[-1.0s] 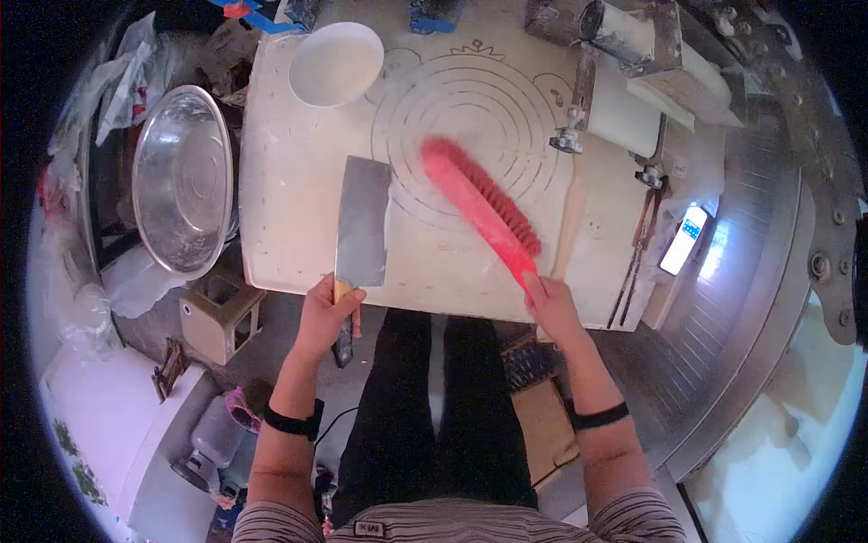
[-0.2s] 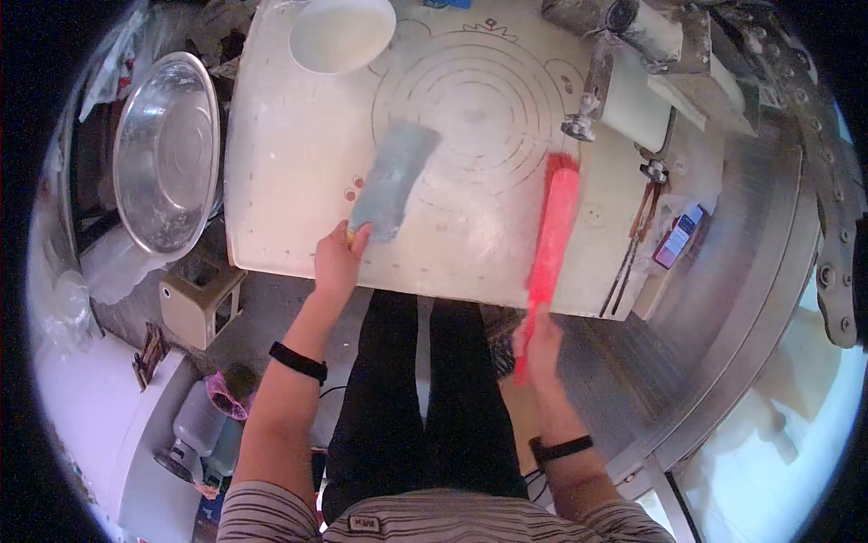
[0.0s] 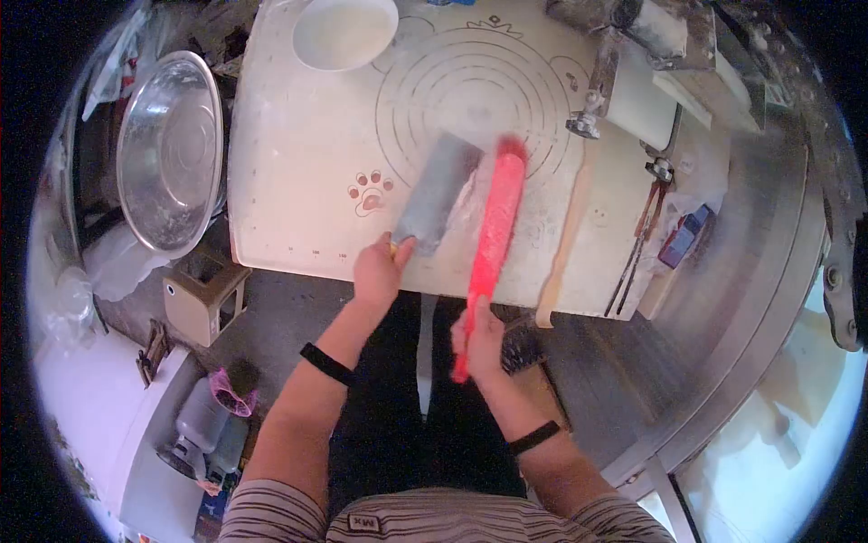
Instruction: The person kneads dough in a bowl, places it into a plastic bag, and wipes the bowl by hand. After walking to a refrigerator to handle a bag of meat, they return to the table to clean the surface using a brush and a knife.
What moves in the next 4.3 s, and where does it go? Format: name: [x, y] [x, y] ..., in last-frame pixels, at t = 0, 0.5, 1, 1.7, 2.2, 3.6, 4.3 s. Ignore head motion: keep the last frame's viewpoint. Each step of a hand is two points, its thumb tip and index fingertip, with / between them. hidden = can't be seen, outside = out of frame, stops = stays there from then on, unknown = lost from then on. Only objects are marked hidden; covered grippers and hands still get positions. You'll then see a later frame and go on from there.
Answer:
steel cleaver: [434, 204] [447, 215] [424, 230] [297, 266] [244, 190] [508, 163] [500, 158]
red hand brush: [494, 239] [494, 235] [542, 201] [552, 161] [538, 164] [589, 223] [629, 215]
left hand: [411, 240]/[392, 245] [438, 253]/[419, 259] [419, 267]/[417, 277] [323, 304]/[343, 333] [275, 223]/[295, 252] [477, 222]/[467, 203] [377, 221]/[355, 177]
right hand: [487, 299]/[466, 324] [494, 296]/[473, 321] [540, 258]/[528, 281] [539, 230]/[546, 228] [522, 241]/[532, 239] [568, 309]/[572, 307] [541, 209]/[543, 193]

